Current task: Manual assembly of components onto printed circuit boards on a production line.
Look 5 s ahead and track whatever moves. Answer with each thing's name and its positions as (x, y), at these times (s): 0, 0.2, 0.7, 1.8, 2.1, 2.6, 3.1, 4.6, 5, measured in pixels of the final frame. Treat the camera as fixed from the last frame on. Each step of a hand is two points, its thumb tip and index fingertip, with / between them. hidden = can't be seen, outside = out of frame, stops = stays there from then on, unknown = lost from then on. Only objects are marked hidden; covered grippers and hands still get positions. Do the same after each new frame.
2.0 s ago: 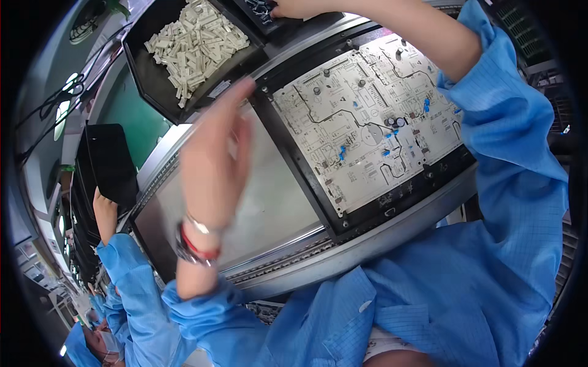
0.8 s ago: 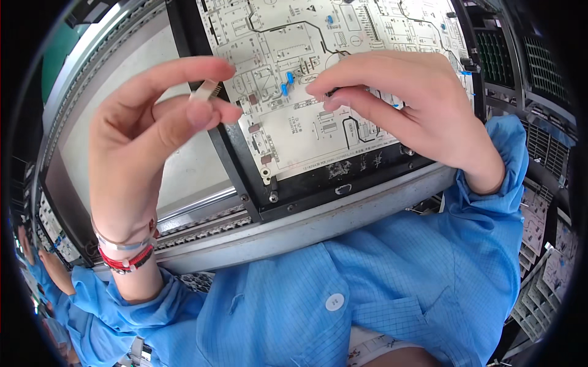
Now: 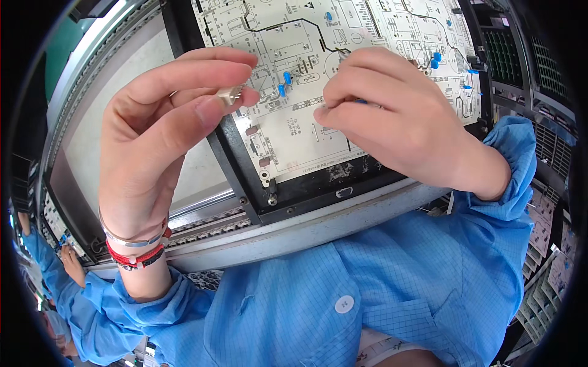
white pin connector: (230, 95) (192, 107) (299, 23) (329, 32) (337, 35) (337, 35) (337, 35) hidden hidden
left hand: (200, 113)/(236, 74) (167, 128)/(197, 87) (286, 48)/outside (310, 56)/(343, 33) unknown
right hand: (345, 125)/(332, 114) (321, 139)/(304, 122) (403, 66)/(382, 32) unknown

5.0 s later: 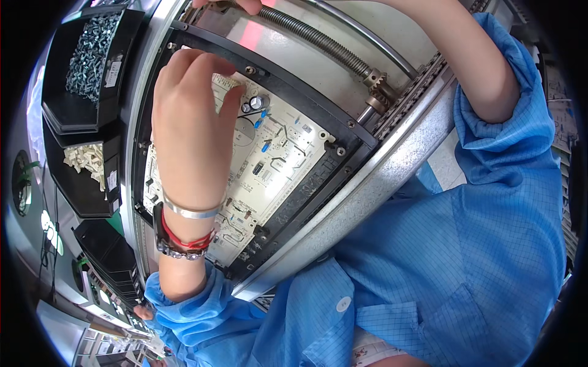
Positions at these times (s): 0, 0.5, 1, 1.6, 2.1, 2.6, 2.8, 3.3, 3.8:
white printed circuit board: (230, 156) (213, 180) (181, 172) stops
black board carrier frame: (236, 161) (220, 183) (186, 176) stops
black board carrier frame: hidden hidden (378, 234) (441, 257) outside outside outside outside outside
left hand: (226, 87)/(226, 67) (181, 235)/(168, 222) (312, 255)/(306, 258) (387, 312)/(364, 328) unknown
right hand: outside (227, 66)/(268, 44) (285, 51)/(288, 54) (400, 83)/(344, 84) unknown

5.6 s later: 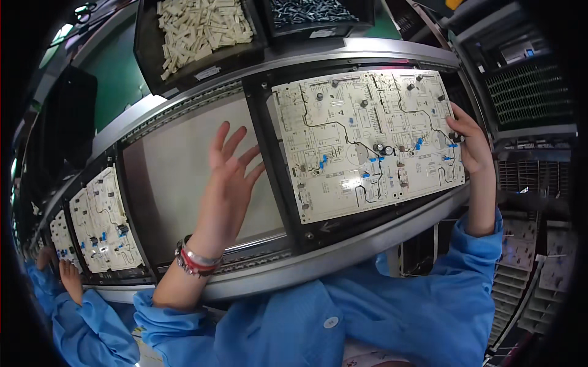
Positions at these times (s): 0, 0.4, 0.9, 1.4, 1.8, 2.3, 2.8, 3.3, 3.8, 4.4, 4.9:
white printed circuit board: (369, 142) (364, 146) (352, 148) (344, 143) stops
left hand: (232, 154)/(230, 122) (227, 161)/(217, 120) (269, 184)/(240, 116) (296, 244)/(320, 208) (288, 247)/(312, 208) (285, 222)/(298, 195) (251, 107)/(256, 81) (240, 108)/(246, 79) (243, 106)/(250, 76) (252, 109)/(250, 95) (252, 111)/(250, 97)
right hand: (448, 116)/(436, 101) (438, 112)/(430, 98) (418, 116)/(429, 99) (409, 178)/(401, 153) (395, 197)/(387, 192) (439, 172)/(433, 154) (439, 174)/(431, 166) (436, 170)/(438, 159) (433, 165)/(439, 168) (340, 71)/(334, 61) (333, 73)/(340, 71)

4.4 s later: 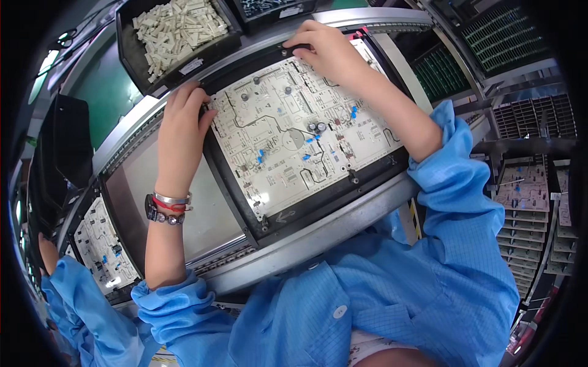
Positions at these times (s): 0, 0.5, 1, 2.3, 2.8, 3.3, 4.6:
left hand: (211, 111)/(204, 98) (211, 113)/(205, 100) (203, 116)/(200, 108) (315, 59)/(331, 46) (197, 39)/(202, 39) (197, 16)/(205, 9) (216, 137)/(227, 120)
right hand: (295, 51)/(287, 42) (288, 55)/(297, 50) (279, 71)/(283, 60) outside outside outside/(308, 0) (280, 176)/(270, 173)

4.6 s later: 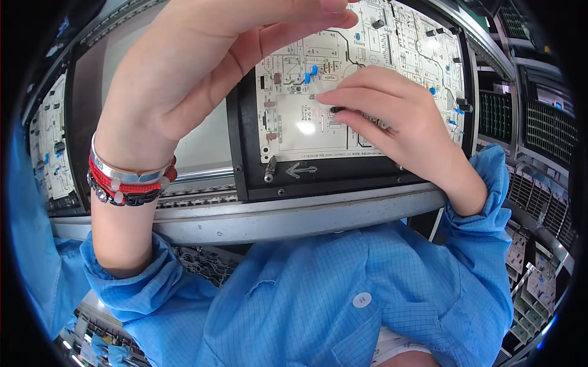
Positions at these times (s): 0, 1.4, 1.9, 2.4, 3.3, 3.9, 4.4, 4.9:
white pin connector: hidden (381, 51) (393, 56) (393, 56) (393, 56) hidden hidden hidden
small black leaded component: hidden hidden hidden hidden (397, 127) (358, 118) stops
white pin connector: hidden hidden hidden hidden hidden (452, 80) (442, 79) (439, 81)
left hand: (326, 11)/(340, 6) (362, 60)/(386, 43) outside outside outside (445, 84)/(455, 74) (433, 80)/(448, 70) (432, 84)/(442, 73)

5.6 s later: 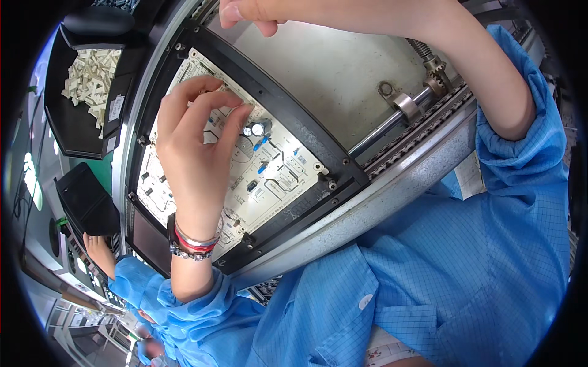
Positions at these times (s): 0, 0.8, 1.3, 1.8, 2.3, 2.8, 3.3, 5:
black board carrier frame: (231, 165) (202, 196) (177, 220) stops
white printed circuit board: (227, 161) (197, 192) (173, 216) stops
black board carrier frame: hidden (281, 312) (308, 279) (294, 326) (322, 153) (365, 44) (349, 37) (365, 28)
left hand: (241, 109)/(229, 100) (200, 294)/(196, 289) (257, 281)/(249, 284) (278, 360)/outside outside (254, 129)/(278, 108) (248, 122)/(264, 111) (252, 112)/(234, 89)
right hand: (246, 8)/(273, 21) (217, 101)/(256, 75) (213, 132)/(232, 124) (336, 304)/(296, 284) (550, 90)/(498, 32) outside outside unknown

